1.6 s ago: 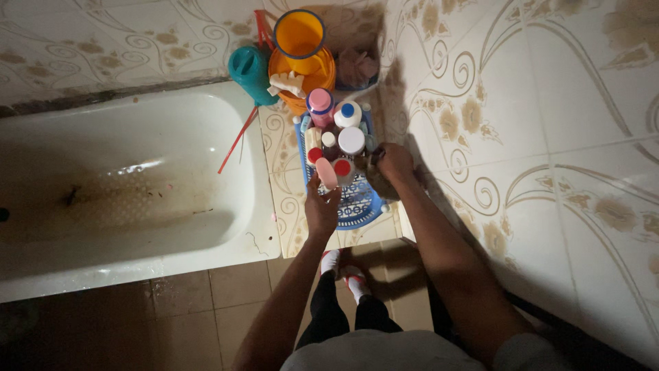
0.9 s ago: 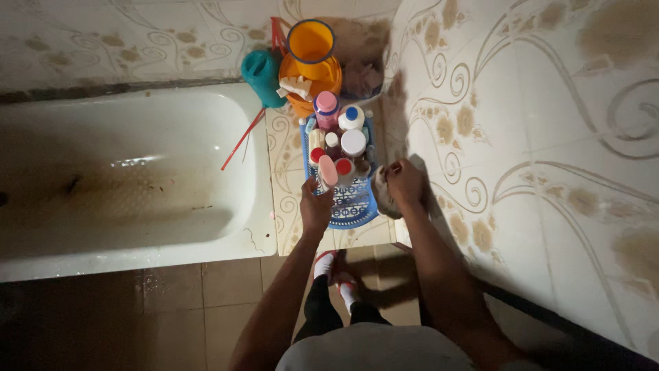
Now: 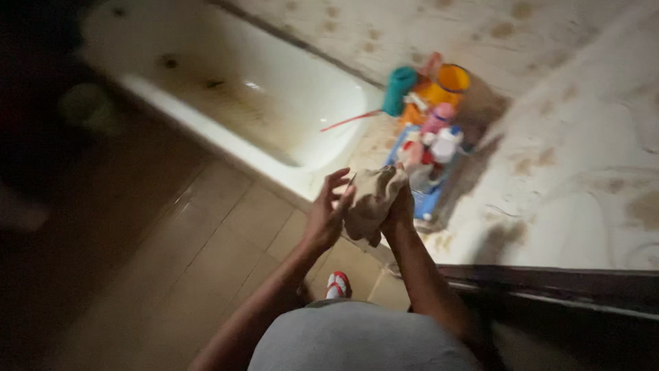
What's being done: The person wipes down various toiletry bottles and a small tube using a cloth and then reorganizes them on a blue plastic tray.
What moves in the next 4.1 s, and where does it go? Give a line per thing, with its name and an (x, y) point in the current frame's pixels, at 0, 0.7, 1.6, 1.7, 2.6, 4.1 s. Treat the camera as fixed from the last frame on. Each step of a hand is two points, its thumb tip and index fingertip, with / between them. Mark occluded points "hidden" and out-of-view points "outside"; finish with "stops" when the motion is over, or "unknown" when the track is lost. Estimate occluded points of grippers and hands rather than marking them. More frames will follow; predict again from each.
beige cloth: (371, 202) (66, 332) outside outside outside outside
left hand: (350, 190)/(346, 175) (26, 341)/(49, 320) outside outside outside outside
right hand: (397, 173)/(382, 171) (21, 339)/(30, 306) outside outside outside outside

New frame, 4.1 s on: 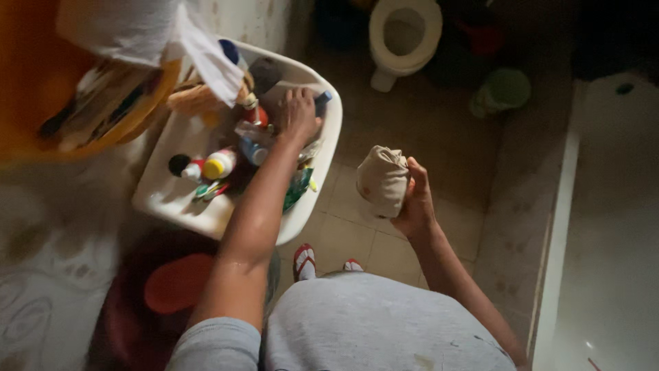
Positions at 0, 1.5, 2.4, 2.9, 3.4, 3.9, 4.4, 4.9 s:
beige cloth: (382, 181) (626, 144) (544, 366) outside outside outside outside outside
light blue bottle with dark blue cap: (317, 104) (531, 134) (533, 246) (575, 318) outside outside outside outside
left hand: (318, 118)/(308, 90) (535, 160)/(535, 127) (529, 260)/(528, 222) (577, 338)/(591, 318) outside outside outside outside
right hand: (411, 162)/(383, 158) (490, 191)/(540, 155) (550, 334)/(609, 320) outside outside outside outside outside

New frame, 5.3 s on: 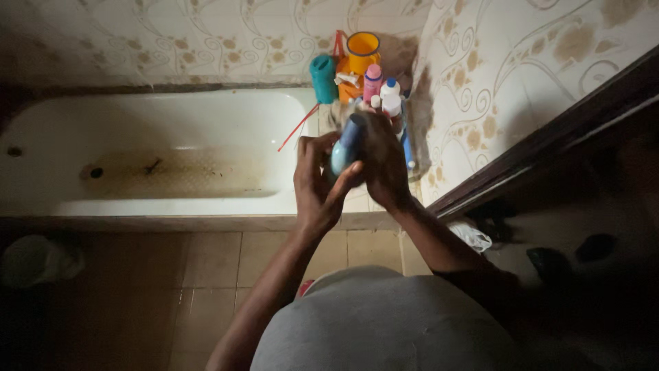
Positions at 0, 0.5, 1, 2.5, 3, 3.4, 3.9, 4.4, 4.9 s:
beige cloth: (352, 122) (360, 124) (334, 178) (293, 137) (267, 201) (294, 115) (283, 152) (299, 156) (264, 140)
light blue bottle with dark blue cap: (345, 150) (336, 147) (298, 127) (286, 160) (209, 154) (280, 141) (261, 161) (268, 167) (256, 165)
left hand: (360, 165)/(336, 136) (327, 142)/(332, 119) (295, 134)/(293, 134) (299, 170)/(285, 152) (212, 157)/(218, 152) (284, 151)/(279, 137) (271, 154)/(262, 138) (287, 147)/(280, 154) (289, 157)/(257, 140)
right hand: (354, 150)/(356, 116) (360, 145)/(367, 104) (326, 193)/(331, 155) (296, 134)/(290, 114) (273, 209)/(266, 183) (298, 116)/(295, 85) (276, 173)/(291, 101) (320, 140)/(313, 121) (283, 178)/(268, 140)

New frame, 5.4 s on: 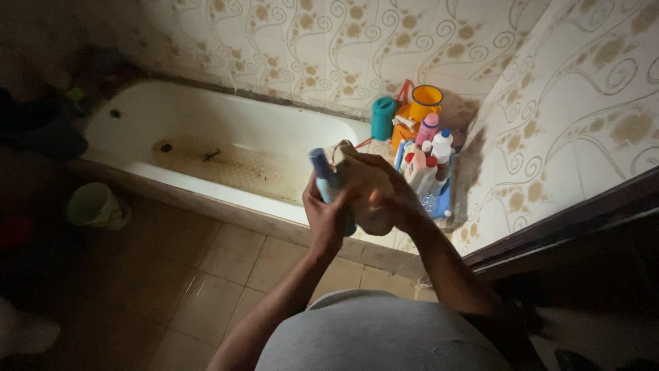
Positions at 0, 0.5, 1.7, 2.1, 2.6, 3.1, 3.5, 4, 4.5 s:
beige cloth: (366, 192) (382, 128) (361, 152) (339, 194) (351, 206) (367, 154) (372, 159) (360, 174) (346, 198)
light blue bottle with dark blue cap: (328, 187) (336, 182) (334, 182) (297, 160) (318, 158) (339, 170) (341, 167) (324, 159) (310, 149)
left hand: (351, 186)/(340, 167) (340, 174)/(339, 162) (346, 190)/(318, 165) (296, 152)/(304, 142) (328, 157)/(310, 142) (345, 170)/(343, 169) (347, 171)/(341, 165) (330, 157)/(326, 154) (314, 145)/(309, 145)
right hand: (372, 197)/(355, 154) (367, 159)/(384, 121) (346, 177)/(368, 134) (331, 210)/(334, 179) (331, 209)/(347, 175) (357, 177)/(369, 140) (364, 174)/(368, 140) (344, 187)/(359, 155) (330, 197)/(344, 171)

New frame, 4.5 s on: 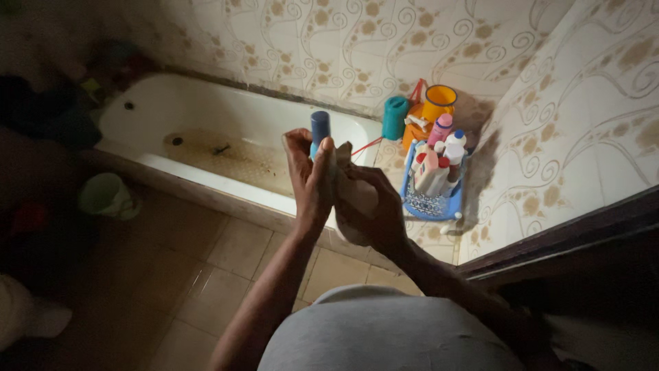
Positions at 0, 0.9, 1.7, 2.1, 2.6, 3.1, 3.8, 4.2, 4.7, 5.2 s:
beige cloth: (354, 196) (376, 146) (371, 201) (383, 152) (360, 181) (376, 163) (357, 215) (344, 170) (335, 164) (344, 202)
light blue bottle with dark blue cap: (320, 146) (353, 156) (344, 165) (358, 163) (330, 152) (354, 175) (336, 218) (332, 214) (332, 210) (298, 148)
left hand: (324, 142)/(319, 142) (342, 162)/(342, 143) (375, 172)/(346, 158) (358, 165)/(363, 156) (334, 148)/(330, 157) (374, 180)/(356, 176) (351, 243)/(339, 232) (319, 167)/(348, 173) (318, 161)/(341, 160) (319, 140)/(300, 139)
right hand: (339, 194)/(353, 168) (367, 165)/(387, 130) (364, 183)/(361, 167) (376, 173)/(394, 133) (349, 207)/(361, 160) (380, 170)/(376, 138) (367, 233)/(347, 209) (338, 189)/(340, 173) (347, 189)/(337, 168) (337, 211)/(337, 177)

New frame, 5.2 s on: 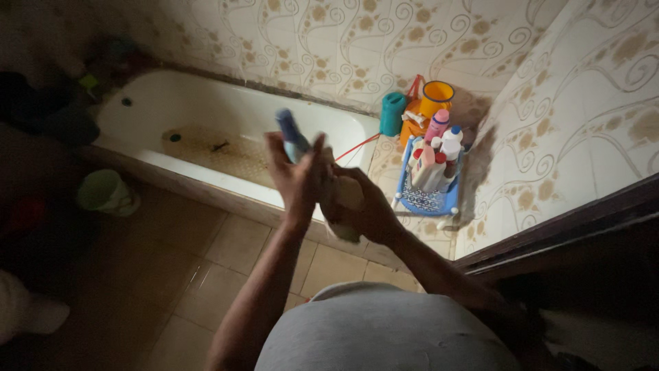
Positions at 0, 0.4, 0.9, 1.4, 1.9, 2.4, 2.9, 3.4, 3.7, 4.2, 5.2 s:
beige cloth: (343, 201) (355, 212) (364, 203) (367, 200) (338, 163) (307, 189) (303, 206) (285, 220) (284, 198) (289, 227) (318, 171)
light blue bottle with dark blue cap: (298, 146) (320, 154) (316, 163) (332, 168) (346, 210) (286, 148) (264, 170) (254, 187) (278, 191) (266, 195) (296, 188)
left hand: (318, 138)/(299, 138) (307, 139)/(325, 136) (335, 162)/(334, 161) (326, 162)/(325, 152) (332, 169)/(322, 147) (288, 164)/(278, 150) (262, 166)/(269, 163) (246, 196)/(258, 192) (267, 200)/(277, 189) (252, 201)/(272, 199) (305, 184)/(299, 186)
right hand: (336, 209)/(336, 176) (339, 194)/(341, 178) (374, 176)/(354, 170) (367, 172)/(355, 170) (342, 186)/(338, 156) (313, 216)/(303, 183) (309, 229)/(299, 194) (295, 231)/(285, 208) (285, 211)/(278, 200) (287, 238)/(286, 225) (313, 168)/(311, 150)

